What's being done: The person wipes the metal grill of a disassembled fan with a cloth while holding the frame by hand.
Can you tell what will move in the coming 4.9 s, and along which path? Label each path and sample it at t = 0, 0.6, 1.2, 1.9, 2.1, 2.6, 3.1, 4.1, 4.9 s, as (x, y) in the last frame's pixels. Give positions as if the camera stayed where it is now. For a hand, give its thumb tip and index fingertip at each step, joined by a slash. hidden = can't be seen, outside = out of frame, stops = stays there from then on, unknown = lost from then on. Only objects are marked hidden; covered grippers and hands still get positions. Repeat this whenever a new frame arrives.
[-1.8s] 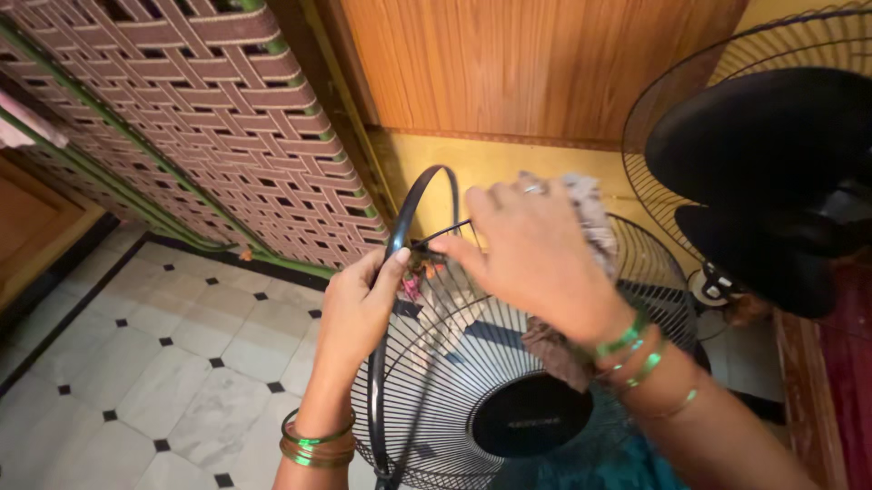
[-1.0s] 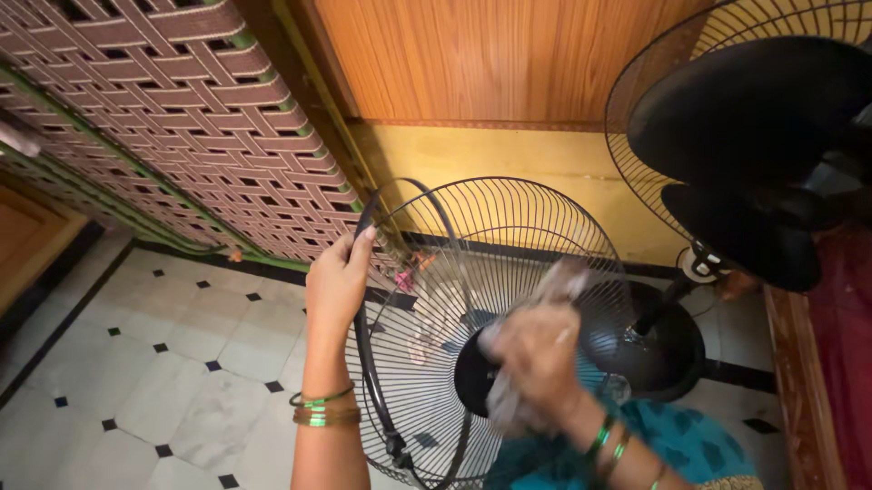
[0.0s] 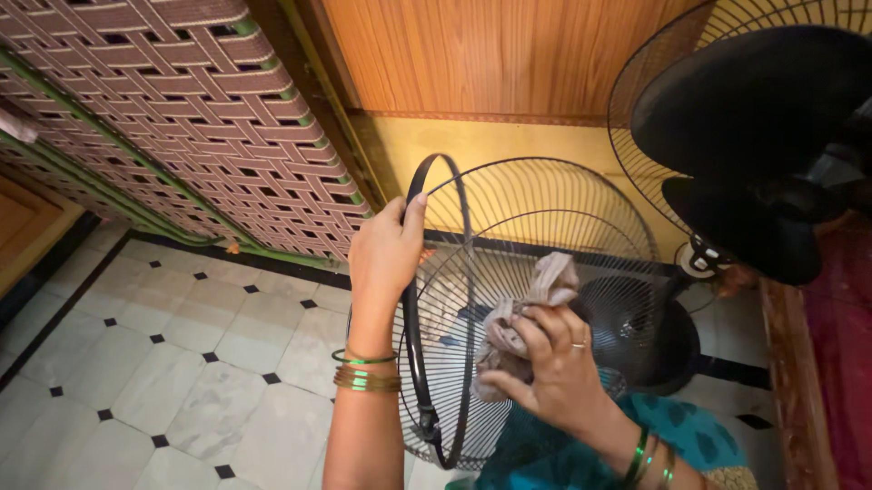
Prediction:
black wire fan grill with rim ring: (511, 313) (552, 315) (537, 308) (521, 305) (542, 306) (538, 311) (535, 308) (526, 347) (524, 326)
greyish-pink cleaning cloth: (525, 316) (494, 227) (555, 218) (555, 316) (576, 176) (576, 221) (581, 258) (527, 186) (544, 168)
left hand: (420, 193)/(410, 221) (460, 205)/(445, 224) (430, 205)/(418, 226) (412, 204)/(400, 223) (431, 211)/(422, 232) (436, 215)/(422, 234) (418, 219)/(407, 239) (475, 185)/(455, 200) (484, 180)/(466, 191)
right hand: (485, 379)/(517, 310) (494, 219)/(502, 205) (571, 209)/(580, 186) (542, 350)/(534, 322) (555, 204)/(551, 187) (556, 246)/(560, 218) (562, 282)/(561, 259) (525, 195)/(526, 180) (557, 178)/(549, 140)

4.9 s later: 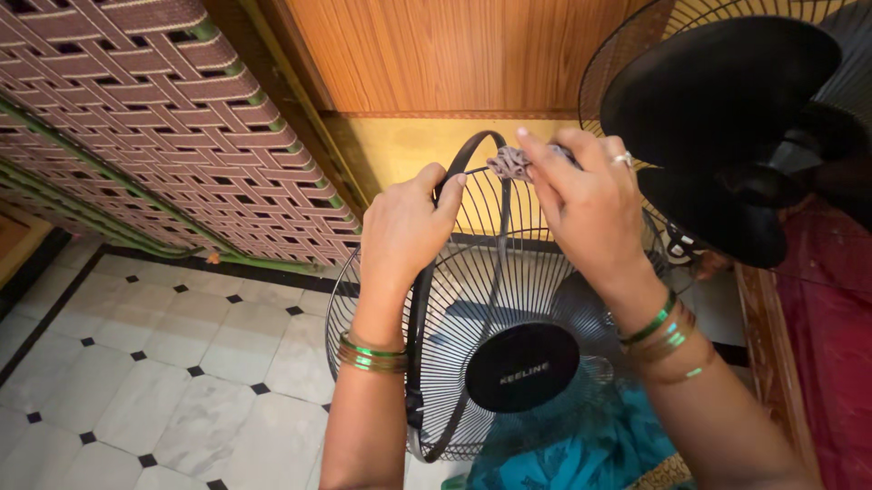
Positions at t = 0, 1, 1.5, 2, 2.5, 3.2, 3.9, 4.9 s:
black wire fan grill with rim ring: (507, 320) (516, 331) (499, 319) (501, 314) (489, 312) (501, 321) (519, 319) (478, 324)
greyish-pink cleaning cloth: (518, 162) (568, 170) (536, 303) (554, 165) (517, 339) (592, 190) (583, 176) (639, 244)
left hand: (460, 177)/(444, 188) (479, 183)/(463, 197) (448, 173)/(434, 188) (452, 173)/(436, 190) (429, 174)/(417, 187) (451, 177)/(436, 195) (479, 173)/(455, 192) (385, 199)/(376, 216)
right hand: (532, 171)/(522, 133) (580, 182)/(576, 163) (524, 340)/(519, 307) (563, 180)/(555, 153) (516, 375)/(504, 348) (587, 231)/(585, 203) (596, 170)/(596, 159) (631, 250)/(629, 234)

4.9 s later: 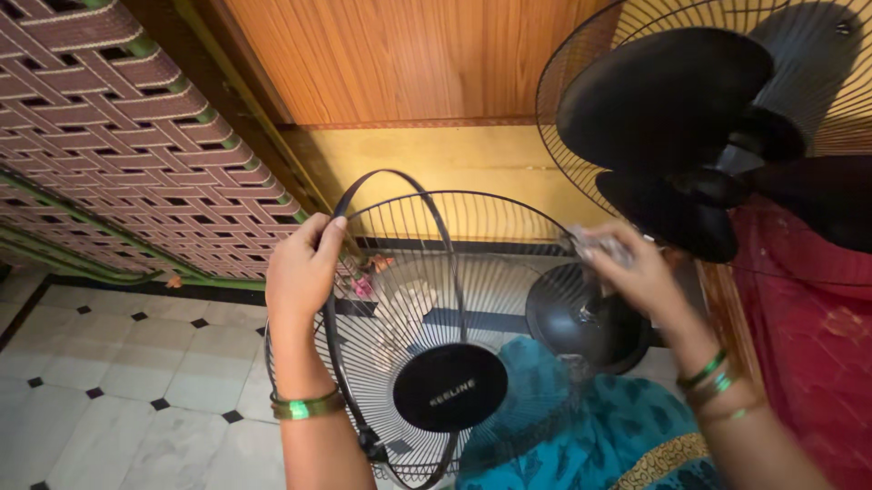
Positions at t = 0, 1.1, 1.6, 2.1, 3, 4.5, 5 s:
greyish-pink cleaning cloth: (597, 248) (516, 335) (567, 203) (496, 343) (556, 257) (553, 282) (533, 319)
left hand: (340, 219)/(333, 236) (373, 199)/(362, 215) (384, 206)/(371, 221) (379, 197)/(367, 211) (378, 201)/(367, 217) (368, 199)/(359, 213) (368, 200)/(361, 215)
right hand: (589, 254)/(587, 239) (506, 356)/(503, 332) (563, 204)/(566, 177) (502, 371)/(498, 345) (539, 282)/(558, 245) (554, 300)/(536, 288) (536, 338)/(523, 324)

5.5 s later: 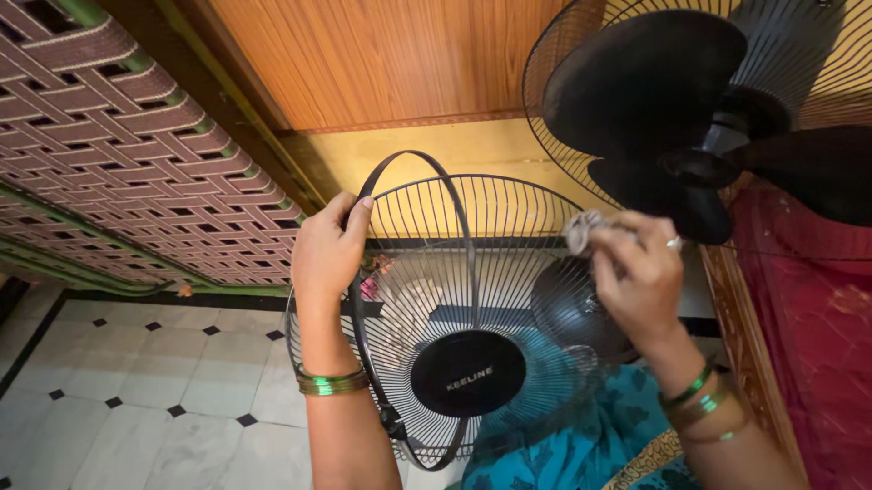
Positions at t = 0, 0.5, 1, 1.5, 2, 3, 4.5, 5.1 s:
black wire fan grill with rim ring: (456, 324) (458, 322) (459, 319) (459, 325) (500, 320) (489, 331) (473, 311) (465, 312)
greyish-pink cleaning cloth: (586, 231) (533, 334) (578, 231) (628, 288) (594, 137) (466, 267) (552, 188) (487, 375)
left hand: (368, 196)/(362, 209) (371, 195)/(361, 209) (375, 192)/(365, 204) (328, 216)/(320, 238) (359, 257)/(365, 274) (386, 197)/(381, 227) (363, 184)/(344, 231) (348, 196)/(339, 223)
right hand: (597, 245)/(594, 234) (514, 385)/(497, 375) (592, 242)/(592, 229) (662, 281)/(622, 274) (638, 129)/(615, 129) (470, 307)/(467, 274) (566, 169)/(572, 138) (502, 410)/(493, 377)

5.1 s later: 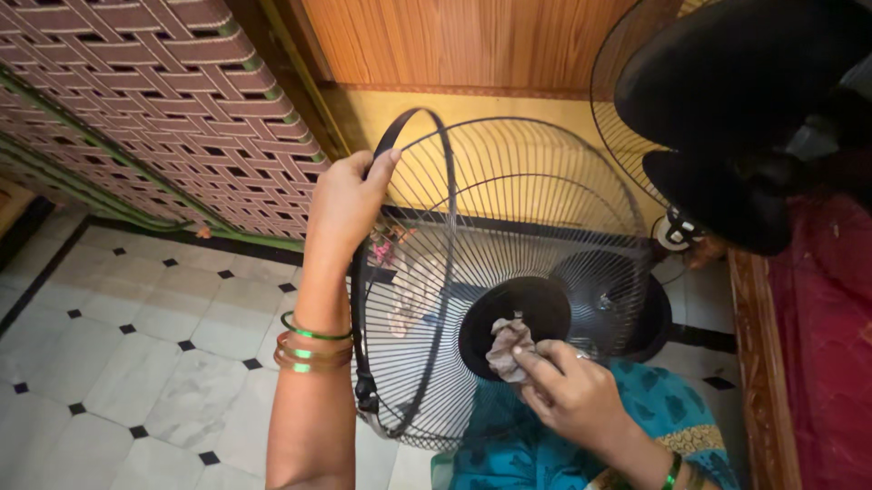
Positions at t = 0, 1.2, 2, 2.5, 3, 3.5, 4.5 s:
black wire fan grill with rim ring: (497, 283) (531, 285) (537, 288) (528, 293) (489, 298) (499, 309) (494, 309)
greyish-pink cleaning cloth: (510, 348) (491, 335) (499, 220) (684, 134) (470, 263) (578, 199) (517, 240)
left hand: (393, 150)/(378, 178) (441, 157)/(416, 188) (423, 185)/(405, 202) (416, 185)/(395, 218) (488, 153)/(458, 153) (506, 140)/(478, 156) (485, 140)/(458, 160)
right hand: (521, 384)/(516, 351) (523, 345)/(510, 326) (467, 158)/(470, 145) (628, 101)/(596, 93) (499, 264)/(503, 229) (602, 183)/(622, 161) (511, 272)/(512, 264)

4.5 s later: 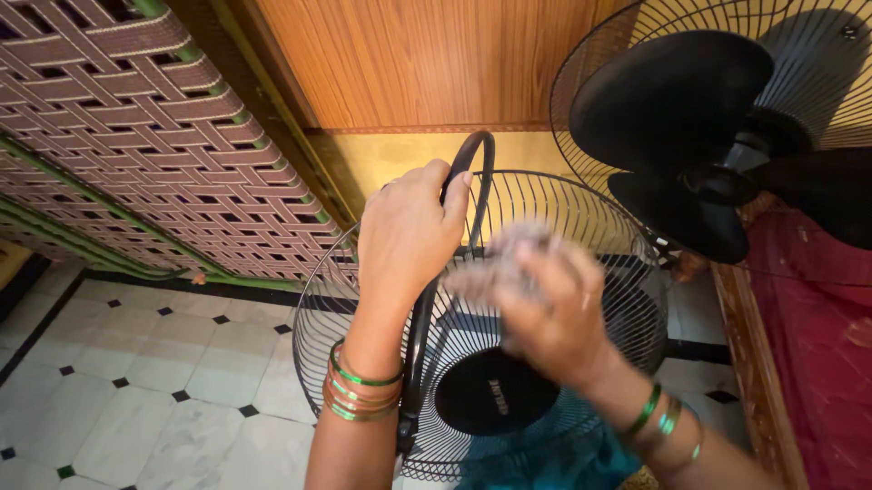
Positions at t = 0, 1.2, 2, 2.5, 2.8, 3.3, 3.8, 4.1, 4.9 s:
black wire fan grill with rim ring: (484, 333) (484, 333) (494, 327) (501, 337) (499, 335) (490, 339) (479, 329) (482, 329) (486, 326)
greyish-pink cleaning cloth: (501, 265) (543, 167) (517, 224) (553, 196) (550, 194) (534, 202) (520, 299) (549, 182) (549, 249)
left hand: (465, 173)/(441, 192) (456, 178)/(432, 196) (480, 171)/(456, 186) (498, 174)/(476, 192) (497, 179)/(469, 196) (475, 177)/(450, 193) (443, 170)/(421, 194) stops
right hand: (499, 296)/(498, 288) (541, 160)/(548, 140) (518, 209)/(522, 190) (535, 199)/(543, 182) (542, 201)/(534, 174) (530, 238)/(512, 210) (522, 341)/(500, 327) (558, 216)/(537, 192) (544, 273)/(548, 257)

